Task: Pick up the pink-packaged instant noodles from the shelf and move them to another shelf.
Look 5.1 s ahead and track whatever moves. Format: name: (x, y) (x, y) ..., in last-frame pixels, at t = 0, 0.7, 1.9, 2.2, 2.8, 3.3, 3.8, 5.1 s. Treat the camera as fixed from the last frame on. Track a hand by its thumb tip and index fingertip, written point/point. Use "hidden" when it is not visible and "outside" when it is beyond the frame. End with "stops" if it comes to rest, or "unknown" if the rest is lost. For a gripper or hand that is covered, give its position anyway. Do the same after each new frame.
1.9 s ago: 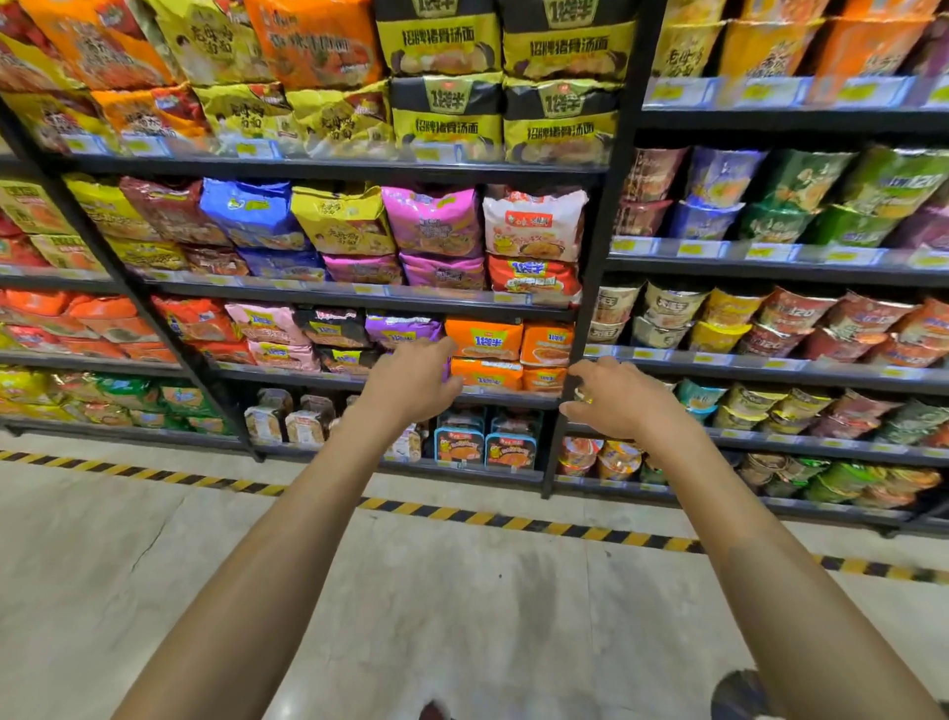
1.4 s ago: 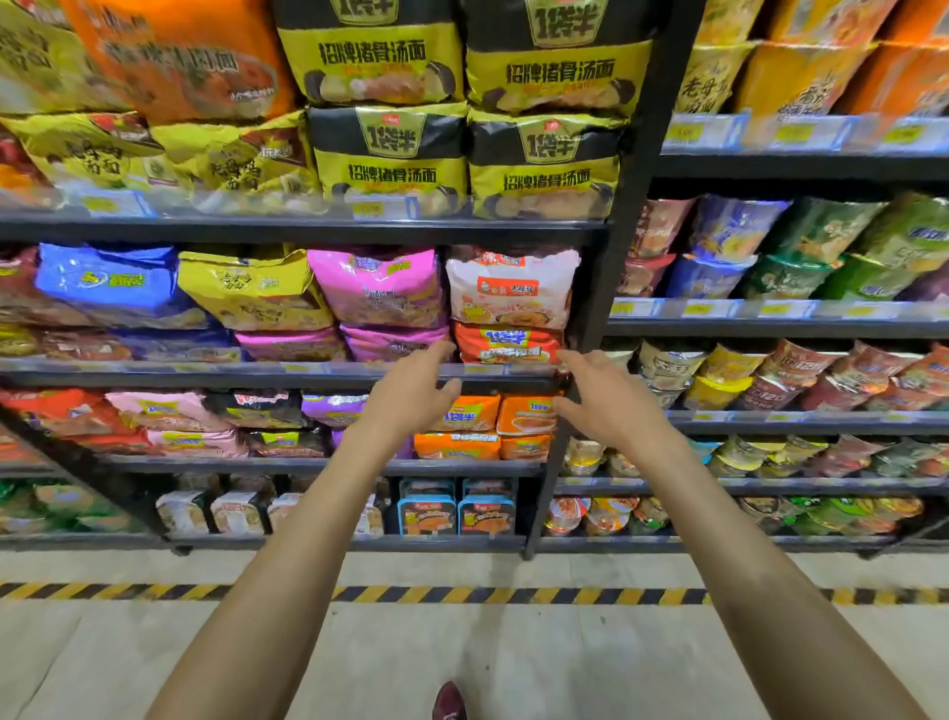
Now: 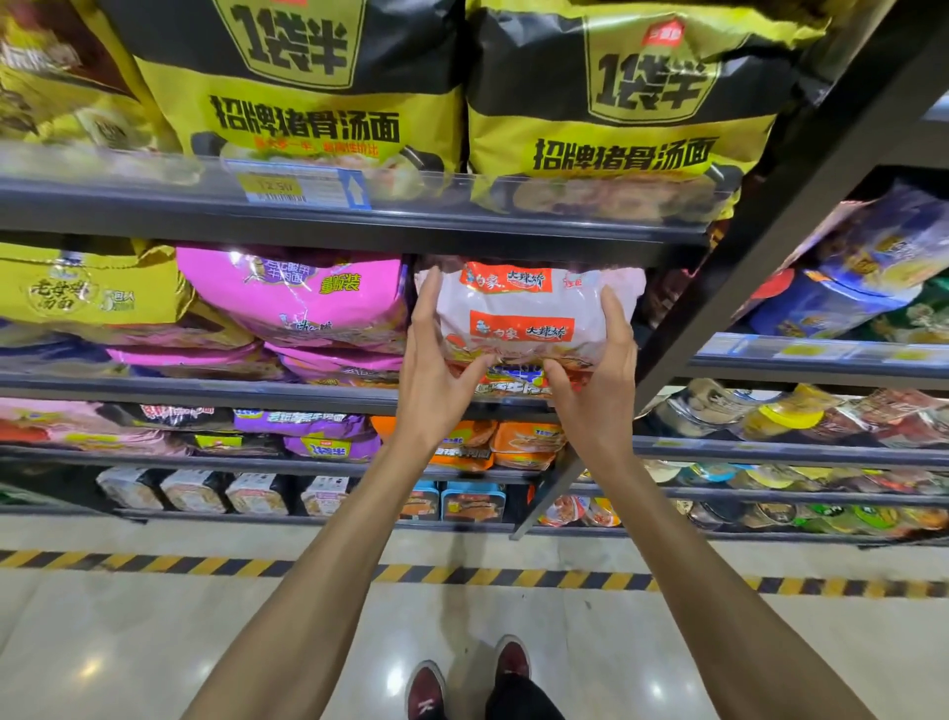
pale pink instant noodle multipack: (526, 315) (520, 363) outside hidden hidden hidden hidden hidden
left hand: (493, 352)/(434, 265) (487, 421)/(413, 325) outside unknown
right hand: (553, 359)/(608, 291) (553, 420)/(624, 341) outside outside unknown

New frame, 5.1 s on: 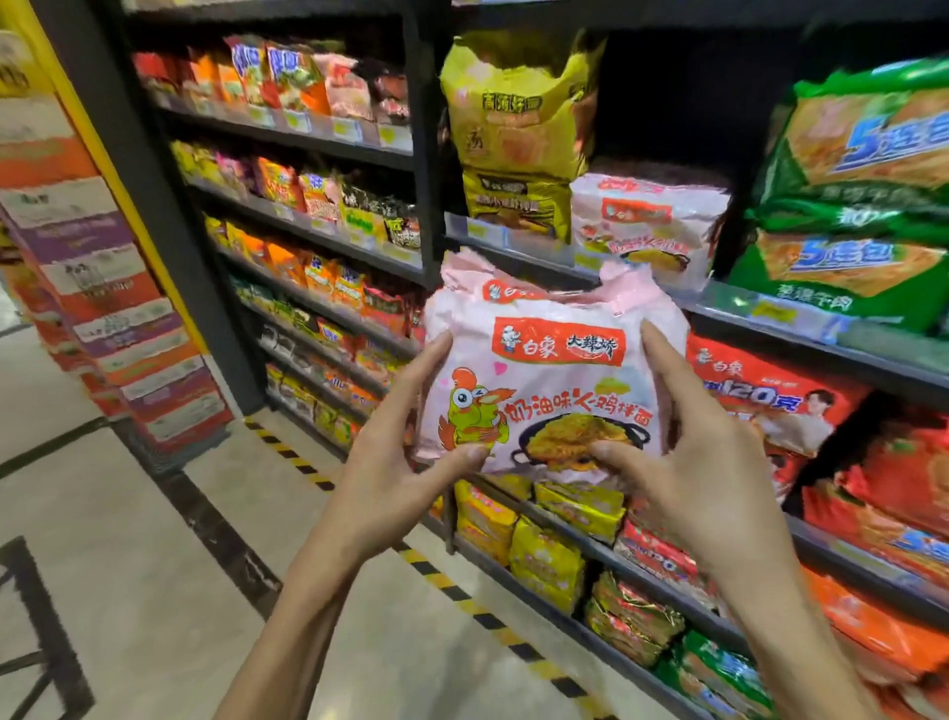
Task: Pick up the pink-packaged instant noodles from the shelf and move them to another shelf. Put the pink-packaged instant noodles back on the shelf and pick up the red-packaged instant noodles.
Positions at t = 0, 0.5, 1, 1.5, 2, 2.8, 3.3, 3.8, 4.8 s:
pale pink instant noodle multipack: (549, 374) (590, 197) (625, 113) (634, 112) (662, 113) (666, 109) (668, 117) (665, 116) (648, 115)
left hand: (481, 448)/(447, 337) (527, 266)/(514, 179) (571, 187)/(558, 98) (579, 186)/(561, 105) (594, 183)/(578, 108) (604, 168)/(590, 95) (616, 150)/(607, 83) (607, 150)/(602, 82) (604, 235)/(634, 204)
right hand: (587, 449)/(646, 318) (614, 271)/(691, 159) (649, 194)/(713, 89) (680, 198)/(709, 119) (706, 214)/(732, 127) (717, 181)/(748, 97) (702, 165)/(758, 83) (701, 164)/(756, 92) (691, 269)/(733, 225)

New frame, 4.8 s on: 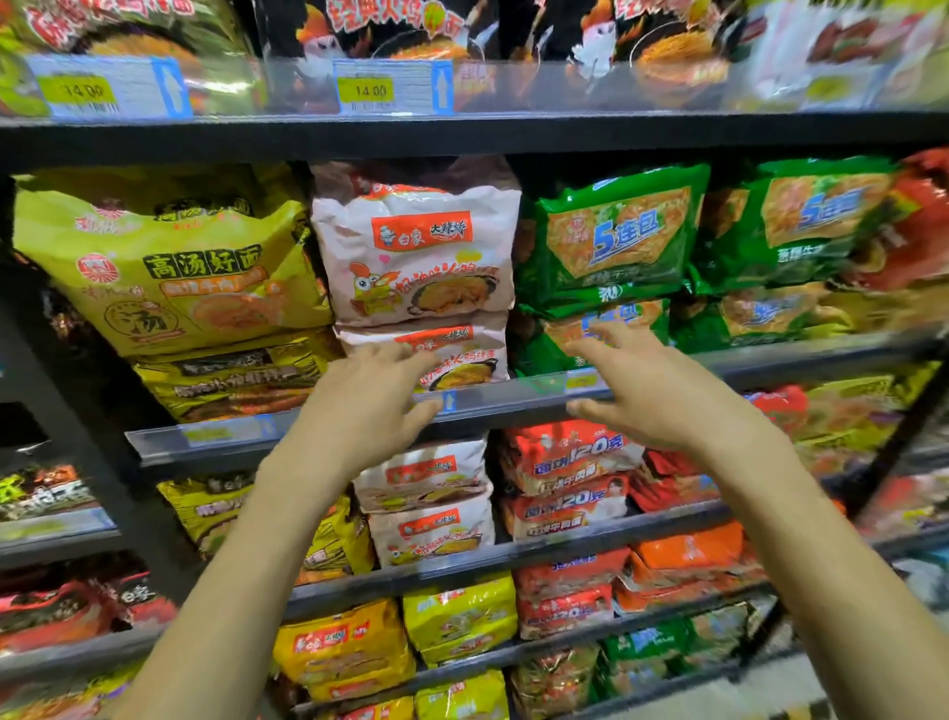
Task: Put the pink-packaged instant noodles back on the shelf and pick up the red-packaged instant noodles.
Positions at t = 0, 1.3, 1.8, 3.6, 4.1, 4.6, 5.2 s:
red instant noodle multipack: (904, 223) (904, 223) (904, 223) (923, 218) outside outside outside
left hand: (441, 393)/(445, 342) outside outside outside unknown
right hand: (567, 399)/(563, 336) outside outside outside unknown

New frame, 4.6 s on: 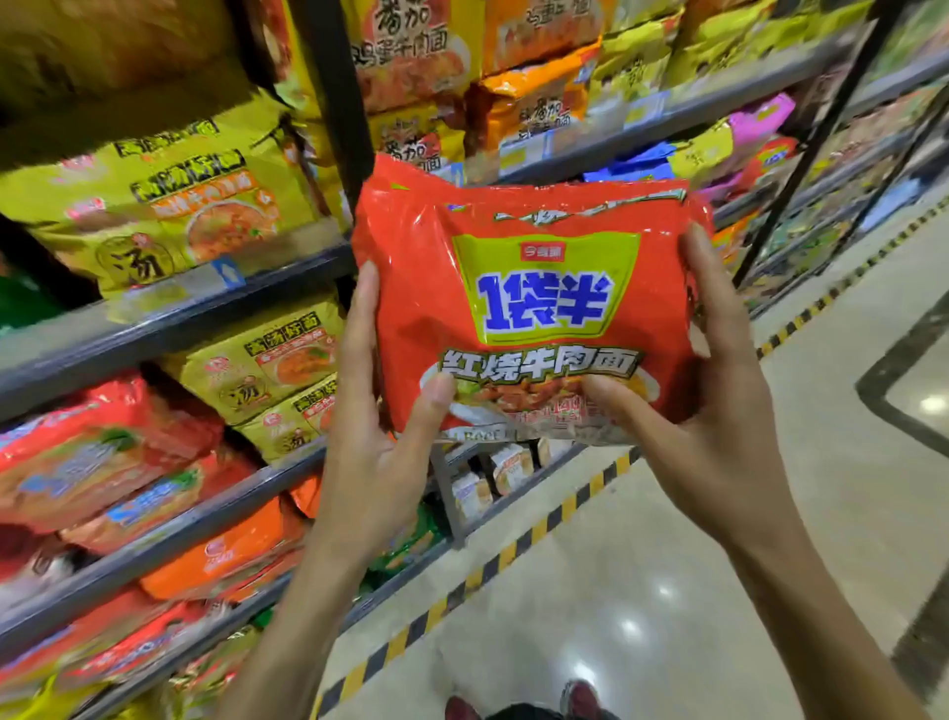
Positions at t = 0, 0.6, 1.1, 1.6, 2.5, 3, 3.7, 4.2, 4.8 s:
red instant noodle multipack: (534, 309) (927, 435) outside outside outside (911, 115) (846, 111) (822, 117) (819, 119)
left hand: (443, 364)/(422, 303) (807, 453)/(785, 371) outside outside outside (877, 165)/(888, 118) (813, 158)/(855, 102) (792, 156)/(820, 107) (796, 152)/(802, 118)
right hand: (582, 381)/(670, 240) outside outside outside outside (926, 143)/(948, 98) (845, 139)/(875, 94) (825, 140)/(852, 95) (826, 136)/(844, 98)

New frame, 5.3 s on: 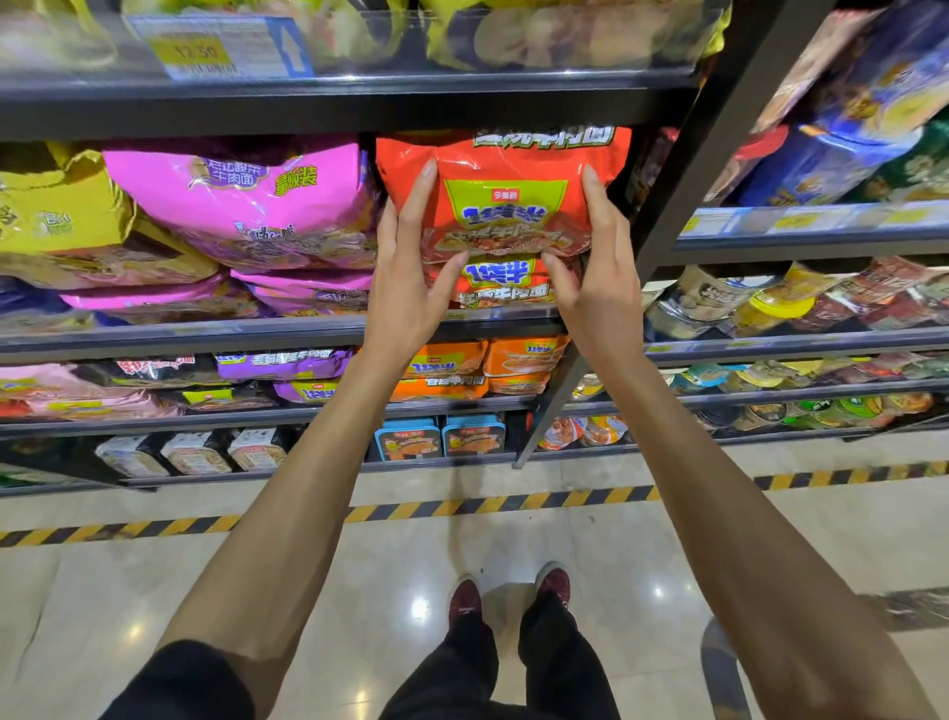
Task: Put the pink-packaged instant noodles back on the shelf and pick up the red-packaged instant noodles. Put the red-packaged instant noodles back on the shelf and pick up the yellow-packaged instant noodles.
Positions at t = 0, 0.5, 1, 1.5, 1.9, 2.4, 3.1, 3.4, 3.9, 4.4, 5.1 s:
red instant noodle multipack: (501, 196) (507, 190) (503, 198) (502, 199) (525, 214) (525, 214) (525, 214) hidden hidden hidden hidden
left hand: (461, 248)/(423, 172) (466, 238)/(437, 146) (466, 247)/(418, 155) (455, 273)/(422, 178) (411, 382)/(411, 318) (287, 676)/(258, 522) unknown
right hand: (553, 251)/(597, 174) (540, 221)/(589, 143) (547, 243)/(604, 138) (557, 290)/(580, 190) (560, 384)/(558, 318) (583, 618)/(549, 463) unknown

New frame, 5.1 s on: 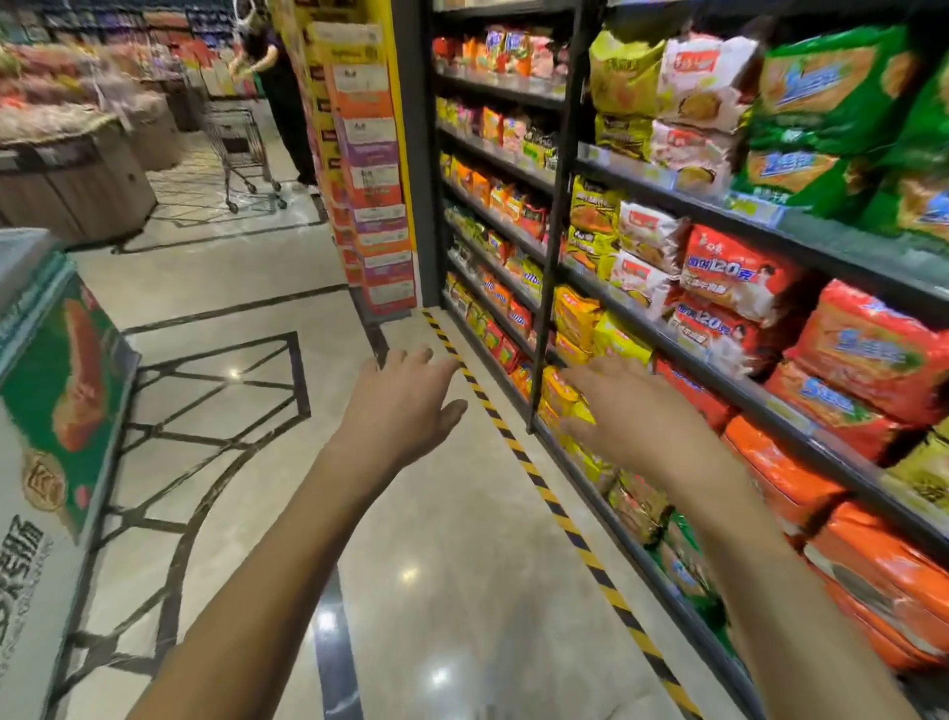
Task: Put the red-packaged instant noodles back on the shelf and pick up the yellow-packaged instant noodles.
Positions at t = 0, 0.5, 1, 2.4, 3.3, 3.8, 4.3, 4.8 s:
yellow instant noodle multipack: (624, 74) (624, 74) (624, 74) (652, 73) (646, 77) (645, 80) stops
left hand: (467, 397)/(457, 360) (518, 220)/(520, 187) (533, 157)/(534, 137) (620, 94)/(609, 43) (613, 98)/(605, 50) (612, 104)/(603, 53) (606, 102)/(594, 57) (605, 102)/(595, 56)
right hand: (557, 418)/(565, 374) (567, 233)/(578, 207) (572, 173)/(585, 151) (629, 90)/(661, 40) (628, 104)/(646, 56) (632, 105)/(648, 58) (628, 102)/(653, 61) (622, 100)/(649, 56)

